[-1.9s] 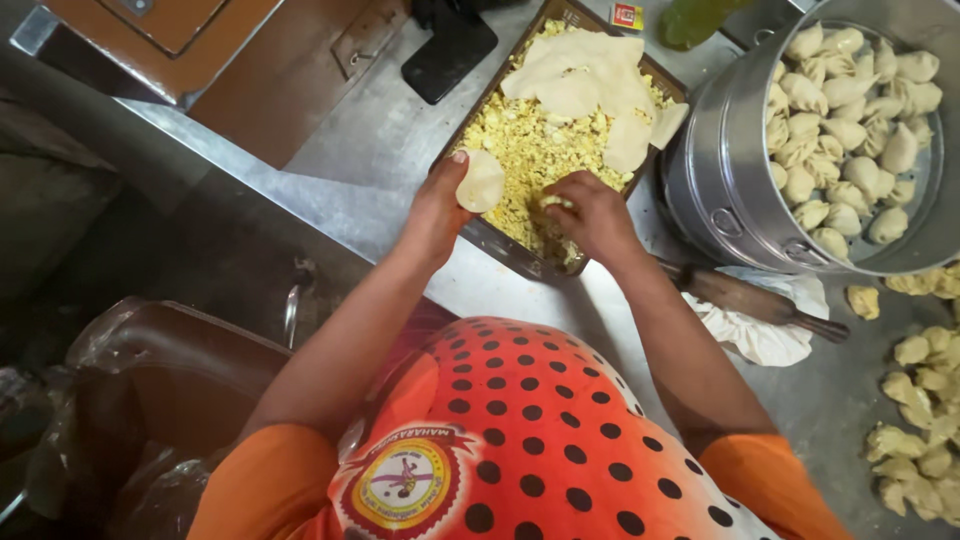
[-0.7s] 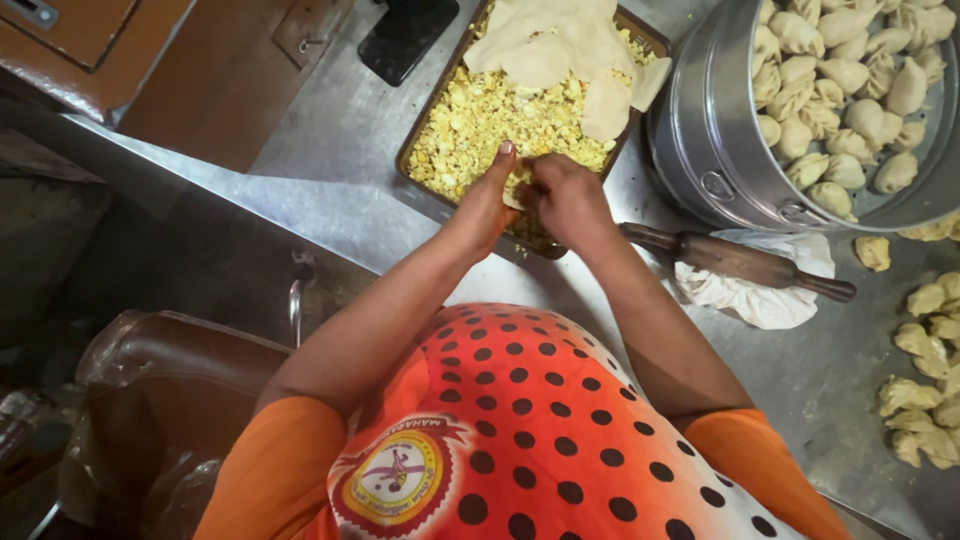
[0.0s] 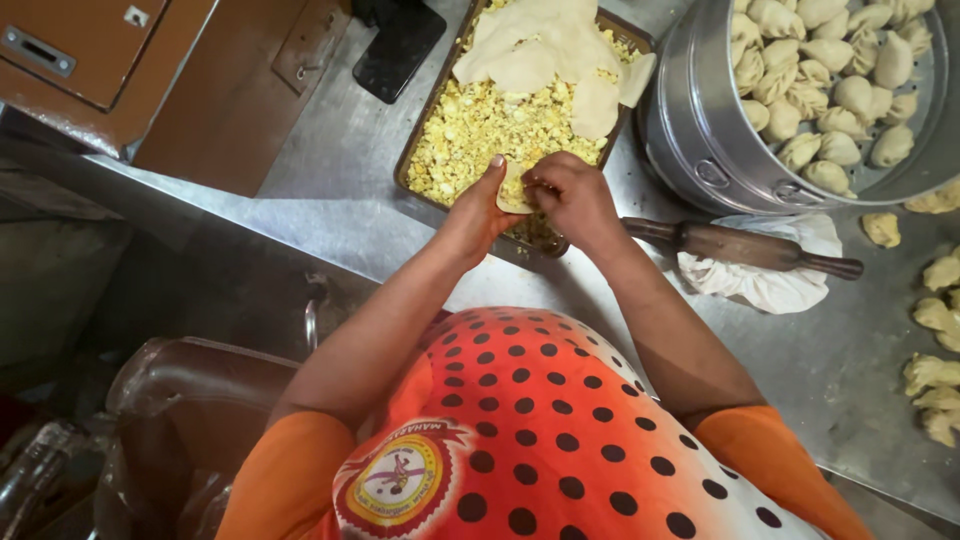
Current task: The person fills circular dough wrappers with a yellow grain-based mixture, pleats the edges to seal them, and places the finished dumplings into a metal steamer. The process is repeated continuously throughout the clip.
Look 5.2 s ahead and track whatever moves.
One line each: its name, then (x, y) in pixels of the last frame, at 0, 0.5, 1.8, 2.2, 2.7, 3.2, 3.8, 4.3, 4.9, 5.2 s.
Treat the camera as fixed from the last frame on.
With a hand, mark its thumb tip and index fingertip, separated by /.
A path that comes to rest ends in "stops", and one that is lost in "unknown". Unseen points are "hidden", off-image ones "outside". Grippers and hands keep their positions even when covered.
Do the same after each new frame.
round dough wrapper / dumpling: (514, 189) (518, 183) (534, 200) (527, 195) (533, 197) stops
left hand: (495, 160)/(525, 168) (512, 173)/(520, 165) (534, 195)/(544, 192) (526, 193)/(535, 181) (529, 202)/(539, 192) stops
right hand: (535, 191)/(529, 178) (562, 204)/(552, 180) (552, 199)/(554, 196) (551, 221)/(550, 197) (547, 207)/(552, 189) (548, 201)/(554, 197) (544, 215)/(543, 207) (547, 204)/(554, 198) (549, 211)/(547, 201) (547, 214)/(548, 206)

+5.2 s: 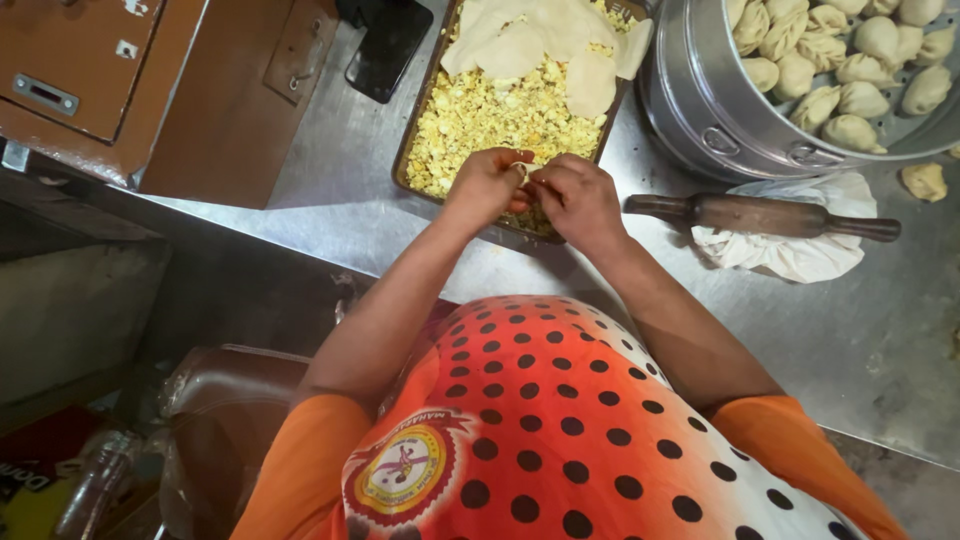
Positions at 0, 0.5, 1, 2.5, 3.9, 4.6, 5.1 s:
round dough wrapper / dumpling: (522, 174) (532, 179) (535, 168) (536, 178) (535, 150) (543, 137) (551, 153)
left hand: (518, 171)/(531, 159) (519, 178)/(535, 170) (527, 174)/(537, 155) (523, 181)/(538, 169) (522, 147)/(522, 142) (523, 135)/(532, 124) (533, 137)/(539, 129)
right hand: (537, 183)/(536, 175) (541, 180)/(550, 170) (548, 164)/(552, 159) (547, 175)/(551, 169) (542, 168)/(534, 142) (544, 159)/(555, 127) (555, 172)/(572, 133)

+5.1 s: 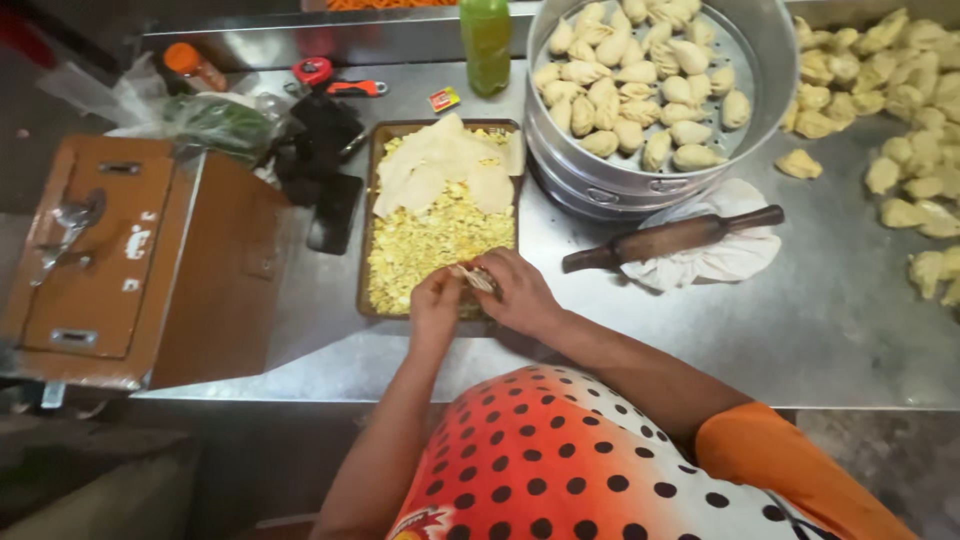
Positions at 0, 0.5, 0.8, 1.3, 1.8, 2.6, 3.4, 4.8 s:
round dough wrapper / dumpling: (475, 279) (675, 48) (697, 34) stops
pile of flat dough wrappers: (441, 162) (441, 162) (441, 162) (432, 170) (442, 170) (433, 168) (437, 163) (460, 153)
left hand: (459, 272)/(464, 264) (473, 279)/(475, 274) (475, 284)/(474, 277) (481, 286)/(481, 286) (484, 289)/(483, 286) (485, 289)/(484, 285) (482, 284)/(483, 281) (409, 235)/(402, 216)
right hand: (476, 292)/(475, 261) (690, 49)/(719, 11) outside (457, 192)/(450, 180) (445, 177)/(452, 168) (436, 203)/(431, 198) (443, 184)/(433, 180) (451, 157)/(454, 157)

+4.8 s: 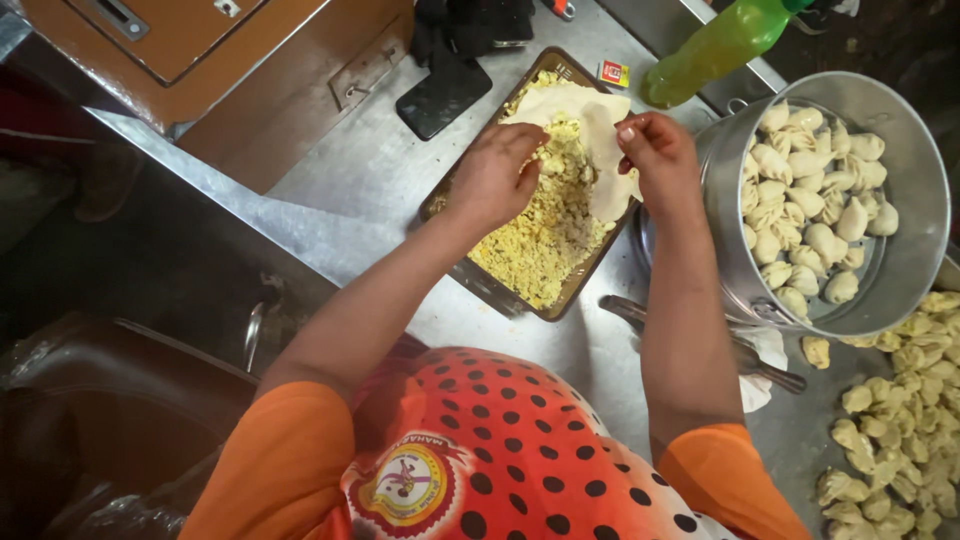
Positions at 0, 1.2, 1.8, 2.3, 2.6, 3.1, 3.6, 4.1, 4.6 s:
round dough wrapper / dumpling: hidden (483, 243) (468, 232) (465, 244) (471, 249) (485, 237) (496, 229) (503, 236) (504, 238)
left hand: (533, 164)/(542, 140) (471, 214)/(486, 212) (453, 221)/(464, 206) (452, 230)/(462, 217) (460, 236)/(466, 219) (476, 225)/(482, 214) (494, 189)/(512, 205) (501, 193)/(528, 218) (507, 219)/(522, 227)
right hand: (624, 130)/(622, 131) (572, 181)/(570, 169) (535, 175)/(534, 154) (562, 236)/(568, 219) (552, 261)/(538, 237) (547, 258)/(543, 247) (537, 248)/(546, 231) (525, 243)/(529, 218) (523, 246)/(525, 228)

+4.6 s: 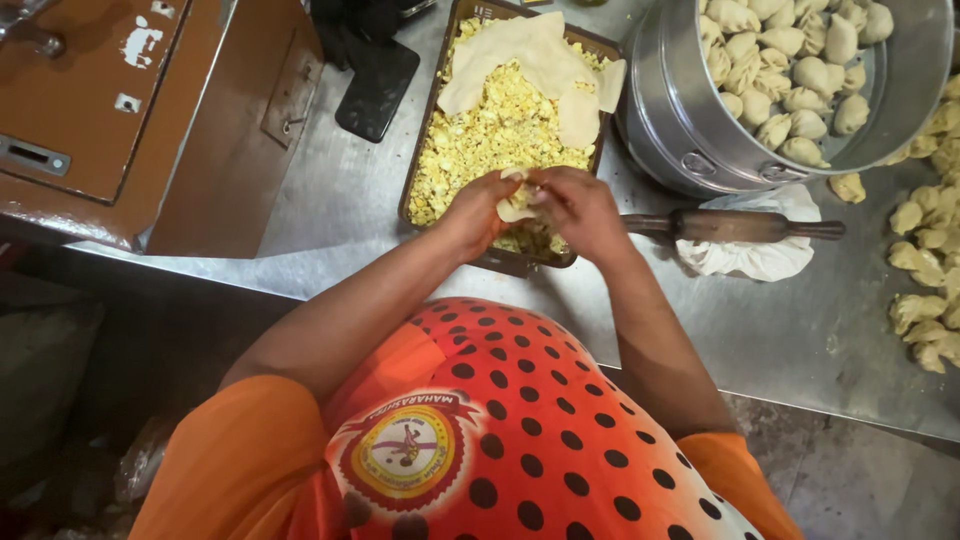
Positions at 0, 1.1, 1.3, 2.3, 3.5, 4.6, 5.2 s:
round dough wrapper / dumpling: (518, 197) (527, 202) (524, 206) (519, 204) (518, 204) (520, 206) (541, 194)
left hand: (513, 176)/(531, 177) (536, 201)/(540, 197) (532, 208)/(538, 198) (522, 198)/(531, 190) (517, 202)/(529, 188) (521, 196)/(533, 190) (521, 203)/(545, 183)
right hand: (539, 197)/(534, 179) (549, 215)/(555, 207) (548, 218)/(553, 210) (539, 225)/(537, 202) (537, 206)/(543, 198) (536, 205)/(538, 201) (550, 198)/(557, 195)

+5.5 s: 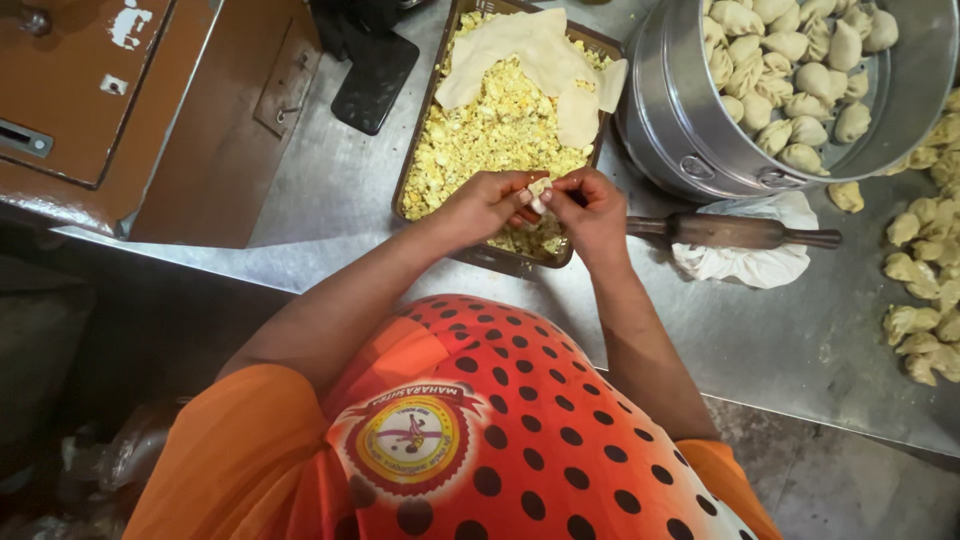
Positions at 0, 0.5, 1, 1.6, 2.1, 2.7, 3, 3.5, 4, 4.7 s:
round dough wrapper / dumpling: (538, 193) (535, 198) (532, 211) (538, 200) (547, 217) (838, 108) (890, 32) stops
pile of flat dough wrappers: (523, 44) (523, 44) (523, 44) (523, 44) (523, 44) (523, 44) (523, 44) (540, 48) (546, 61) (542, 60)
left hand: (527, 195)/(550, 182) (529, 198)/(546, 187) (529, 205)/(531, 210) (525, 187)/(543, 182) (531, 206)/(540, 204) (523, 214)/(526, 196) (516, 227)/(519, 209) stops
right hand: (547, 191)/(557, 188) (542, 191)/(550, 187) (545, 211)/(536, 192) (540, 217)/(561, 187) (546, 233)/(567, 198) (811, 120)/(862, 96) (934, 70)/outside (585, 102)/(591, 84) (582, 55)/(585, 40) (596, 102)/(585, 89)

